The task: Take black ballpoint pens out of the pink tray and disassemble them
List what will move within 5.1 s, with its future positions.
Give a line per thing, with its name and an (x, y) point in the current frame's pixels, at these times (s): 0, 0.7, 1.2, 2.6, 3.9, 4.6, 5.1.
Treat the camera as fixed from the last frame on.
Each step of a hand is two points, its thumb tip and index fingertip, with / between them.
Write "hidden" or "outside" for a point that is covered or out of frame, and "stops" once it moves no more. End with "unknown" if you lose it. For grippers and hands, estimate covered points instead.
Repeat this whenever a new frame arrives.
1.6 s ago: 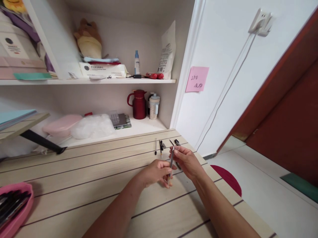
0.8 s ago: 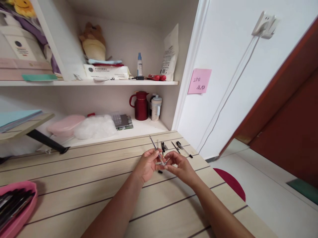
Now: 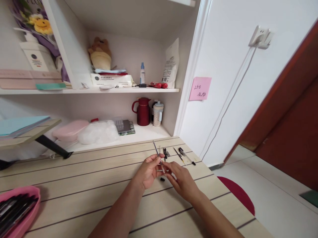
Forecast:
black pen end plug: (162, 179) (162, 179) (162, 179) (162, 179) (162, 179) (165, 173) (165, 168)
left hand: (161, 158)/(163, 157) (161, 158)/(162, 156) (161, 157)/(161, 157) (161, 159)/(156, 149) (160, 158)/(158, 157) stops
right hand: (167, 175)/(162, 163) (168, 173)/(165, 164) (168, 172)/(166, 173) (167, 172)/(168, 177) (166, 169)/(170, 175) (168, 176)/(167, 178) (166, 172)/(167, 172)

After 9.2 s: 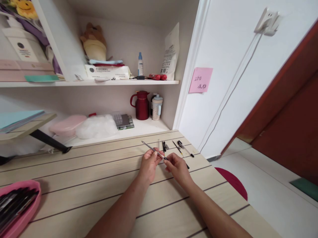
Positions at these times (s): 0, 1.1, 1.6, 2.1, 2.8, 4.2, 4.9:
clear pen barrel: (154, 150) (153, 149) (154, 149) (155, 149) (147, 147) (166, 161) (164, 160)
black ink refill: (151, 147) (150, 147) (154, 147) (154, 146) (146, 145) (168, 171) (168, 171)
black pen end plug: (165, 158) (166, 157) (168, 158) (167, 158) (163, 165) (168, 167) (168, 167)
left hand: (159, 152)/(158, 150) (158, 150)/(158, 149) (160, 151)/(160, 150) (161, 152)/(161, 151) (151, 148)/(149, 148) (168, 165)/(170, 165) (165, 162)/(169, 165)
right hand: (165, 159)/(167, 163) (166, 160)/(167, 164) (170, 162)/(166, 161) (168, 159)/(167, 169) (164, 166)/(166, 173) (172, 153)/(173, 153) (173, 153)/(169, 151)

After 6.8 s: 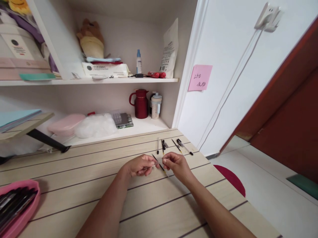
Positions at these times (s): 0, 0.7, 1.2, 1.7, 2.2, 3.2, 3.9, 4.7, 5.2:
clear pen barrel: (149, 167) (139, 157) (145, 156) (146, 158) (150, 160) (157, 162) (155, 163) (147, 156) (148, 160)
black pen tip cone: (186, 163) (186, 163) (186, 163) (185, 158) (184, 152) (166, 157) (162, 160) (155, 152) (157, 159)
small gray pen piece: (163, 159) (158, 171) stops
left hand: (154, 165)/(158, 168) (142, 152)/(142, 150) (147, 153)/(148, 154) (149, 155)/(150, 155) (155, 158)/(157, 159) (158, 163)/(161, 163) (159, 163)/(162, 155) (154, 155)/(155, 155) (158, 164)/(156, 159)
right hand: (162, 161)/(163, 163) (163, 168)/(160, 167) (168, 166)/(167, 168) (178, 158)/(177, 160) (185, 155)/(183, 153) (167, 155)/(171, 157) (163, 159)/(164, 159) (165, 170)/(164, 169) (167, 168)/(165, 168)

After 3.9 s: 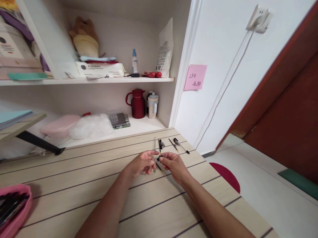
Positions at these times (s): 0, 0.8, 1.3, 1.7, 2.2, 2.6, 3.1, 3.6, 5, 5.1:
clear pen barrel: (152, 163) (144, 156) (145, 160) (143, 159) (143, 159) (145, 160) (146, 161) (145, 159) (149, 151) (149, 151)
black ink refill: (161, 170) (155, 162) (158, 162) (157, 160) (162, 152) (173, 149) (171, 152) (145, 158) (148, 151) (149, 151)
black pen end plug: (162, 162) (162, 162) (162, 162) (162, 162) (162, 162) (162, 162) (162, 162) hidden (155, 160) (155, 161)
black pen tip cone: (158, 159) (151, 152) (153, 159) (150, 157) (150, 155) (153, 158) (154, 159) (149, 151) (143, 140) (143, 140)
left hand: (156, 163)/(159, 155) (151, 155)/(152, 155) (154, 164)/(153, 159) (151, 162)/(150, 156) (152, 160)/(150, 156) (155, 163)/(153, 157) (155, 164)/(154, 159) (150, 156)/(148, 153) (149, 145)/(145, 144) (150, 146)/(146, 144)
right hand: (160, 159)/(160, 159) (162, 170)/(161, 168) (164, 168)/(162, 167) (165, 167)/(164, 166) (164, 158)/(162, 154) (166, 154)/(167, 151) (163, 157)/(162, 156) (163, 156)/(162, 152) (155, 163)/(155, 163) (156, 163)/(156, 162)

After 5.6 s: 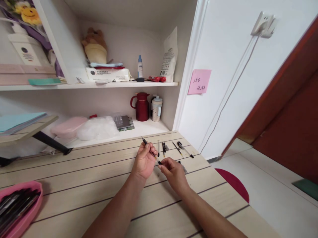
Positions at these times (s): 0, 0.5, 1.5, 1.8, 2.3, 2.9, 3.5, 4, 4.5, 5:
clear pen barrel: (153, 153) (153, 153) (153, 157) (154, 157) (153, 156) (152, 158) (159, 161) stops
black pen end plug: (160, 163) (160, 164) (158, 171) (156, 171) (157, 170) (149, 170) hidden hidden hidden hidden
black pen tip cone: (145, 141) (146, 141) (149, 139) (150, 139) (148, 139) (155, 145) (167, 157) stops
clear and black pen cap: (182, 166) (182, 166) (182, 166) (182, 166) (182, 166) (178, 160) (174, 155) (173, 156) (172, 158) (170, 157)
left hand: (151, 146)/(148, 146) (152, 147)/(150, 147) (151, 144)/(153, 144) (152, 144)/(153, 144) (151, 144)/(152, 144) (155, 150)/(157, 149) (167, 160)/(167, 161) stops
right hand: (160, 167)/(162, 167) (161, 165)/(161, 169) (156, 176)/(160, 179) (157, 177)/(159, 179) (158, 175)/(160, 174) (164, 166)/(163, 168) (173, 154)/(173, 153) (171, 156)/(171, 156) (170, 157)/(172, 157) (171, 155)/(171, 156)

